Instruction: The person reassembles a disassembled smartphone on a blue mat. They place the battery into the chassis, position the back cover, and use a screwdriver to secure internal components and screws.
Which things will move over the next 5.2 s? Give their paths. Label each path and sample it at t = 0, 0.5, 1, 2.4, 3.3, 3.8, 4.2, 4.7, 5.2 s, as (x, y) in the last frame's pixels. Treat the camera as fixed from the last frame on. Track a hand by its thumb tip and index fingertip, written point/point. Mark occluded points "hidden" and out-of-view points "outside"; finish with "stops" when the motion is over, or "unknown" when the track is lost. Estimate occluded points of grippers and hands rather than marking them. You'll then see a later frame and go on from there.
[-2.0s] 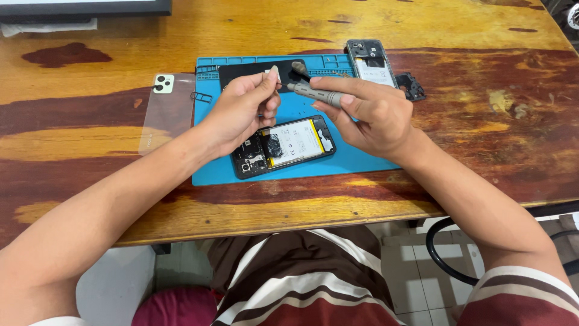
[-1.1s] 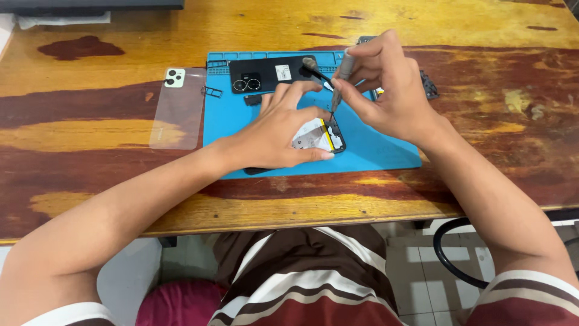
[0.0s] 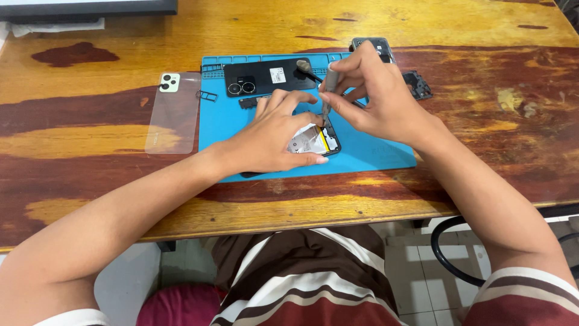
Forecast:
gray precision screwdriver: (328, 89) (327, 95) (330, 100) (331, 92) (343, 95) (337, 105) (335, 94) (341, 98) (340, 103)
left hand: (321, 167)/(320, 128) (321, 166)/(317, 125) (321, 167)/(319, 128) (320, 167)/(317, 130) (319, 168)/(320, 129) (318, 167)/(319, 115) (319, 167)/(322, 115) (317, 166)/(321, 121) (318, 168)/(318, 124)
right hand: (325, 96)/(341, 71) (328, 101)/(339, 78) (329, 104)/(343, 84) (328, 99)/(345, 69) (329, 104)/(341, 87) (315, 111)/(333, 97) (324, 110)/(328, 82) (327, 115)/(334, 97) (340, 86)/(334, 84)

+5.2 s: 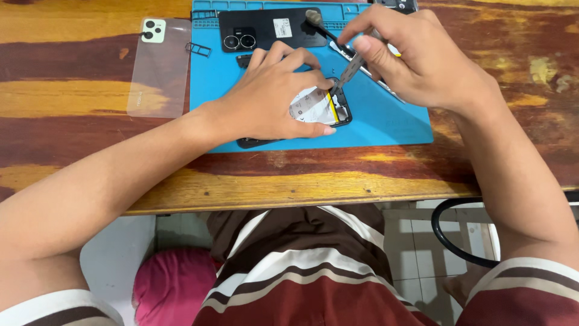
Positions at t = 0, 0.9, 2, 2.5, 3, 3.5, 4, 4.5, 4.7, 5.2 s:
gray precision screwdriver: (355, 63) (347, 67) (349, 64) (352, 66) (351, 65) (356, 36) (316, 61) outside outside outside
left hand: (324, 138)/(326, 89) (324, 138)/(325, 88) (325, 136)/(313, 54) (317, 91)/(309, 70) (310, 78)/(311, 69) (284, 19)/(280, 31) (254, 3)/(248, 27) (240, 16)/(241, 38) (247, 4)/(253, 29) outside/(255, 19)
right hand: (356, 43)/(348, 41) (341, 58)/(344, 55) (341, 57)/(340, 52) (345, 53)/(340, 54) (339, 52)/(340, 49) (355, 37)/(359, 20) (307, 74)/(310, 54) outside outside outside

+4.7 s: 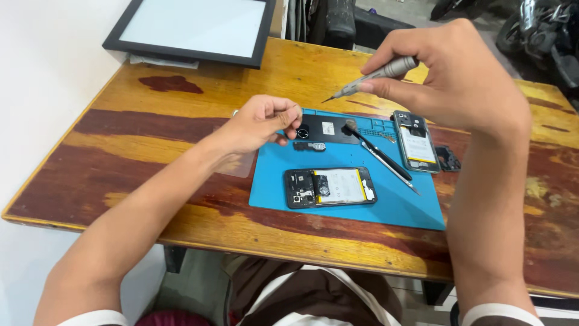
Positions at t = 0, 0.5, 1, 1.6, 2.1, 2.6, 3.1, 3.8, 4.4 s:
gray precision screwdriver: (375, 77) (357, 99) (348, 100) (348, 99) (349, 98) (350, 98) (349, 99) stops
right hand: (365, 87)/(369, 71) (346, 113)/(354, 96) (343, 109)/(352, 94) (340, 109)/(351, 95) (343, 107)/(355, 93) (342, 108)/(353, 94) (342, 111)/(352, 96) stops

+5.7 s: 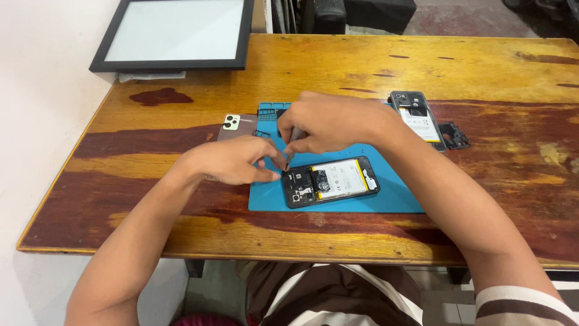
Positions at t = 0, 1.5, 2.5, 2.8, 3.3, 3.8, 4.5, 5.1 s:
gray precision screwdriver: (295, 139) (286, 151) hidden hidden (285, 156) (315, 134) (352, 105) (354, 105)
left hand: (278, 180)/(282, 168) (255, 158)/(261, 153) (260, 158)/(260, 148) (261, 160)/(264, 147) (264, 160)/(263, 149) (263, 160)/(265, 144) (269, 164)/(264, 146) (272, 165)/(266, 146)
right hand: (291, 151)/(292, 144) (294, 162)/(268, 156) (277, 154)/(298, 141) (284, 161)/(298, 146) (289, 169)/(284, 155) (290, 160)/(277, 146) (360, 112)/(353, 106) (356, 117)/(354, 112)

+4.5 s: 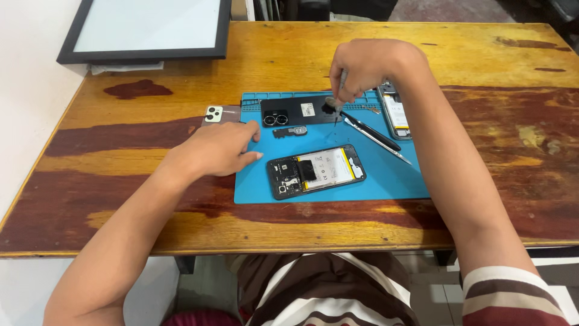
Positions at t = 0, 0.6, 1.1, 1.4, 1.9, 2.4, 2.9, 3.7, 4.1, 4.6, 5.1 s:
gray precision screwdriver: (340, 95) (342, 94) (342, 95) (338, 97) (343, 83) (368, 123) (397, 171) (383, 140) (366, 132) (378, 104) (362, 101)
silver tweezers: (378, 142) (378, 142) (378, 142) (378, 142) (378, 142) (378, 142) (378, 142) (362, 148) (367, 136) (394, 140) (387, 133)
left hand: (258, 157)/(252, 138) (261, 158)/(253, 138) (263, 158)/(253, 140) (270, 155)/(259, 140) (271, 155)/(262, 141) (274, 155)/(265, 142) (272, 152)/(262, 141) (275, 160)/(261, 144) (283, 200)/(277, 154) (277, 198)/(282, 151) (283, 171)/(275, 146)

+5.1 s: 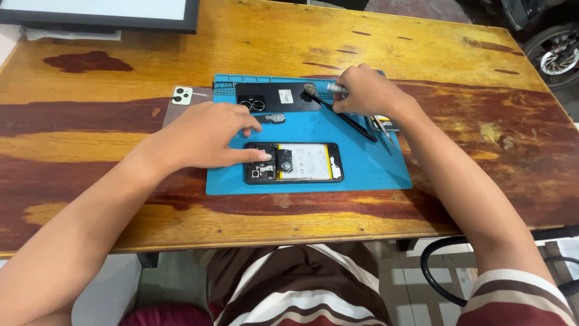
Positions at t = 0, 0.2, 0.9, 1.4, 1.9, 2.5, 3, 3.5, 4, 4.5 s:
gray precision screwdriver: (346, 91) (341, 73) (275, 63) (292, 53) (285, 66) (300, 58) (300, 43) (296, 46) stops
left hand: (264, 158)/(255, 132) (266, 120)/(264, 109) (242, 77)/(252, 82) (237, 69)/(254, 82) (253, 83)/(263, 88) (241, 74)/(245, 87) (244, 73)/(250, 92) stops
right hand: (340, 107)/(342, 98) (325, 91)/(322, 84) (255, 84)/(270, 76) (275, 74)/(277, 66) (268, 88)/(274, 75) (274, 76)/(289, 67) (289, 49)/(288, 36) (288, 52)/(288, 37) stops

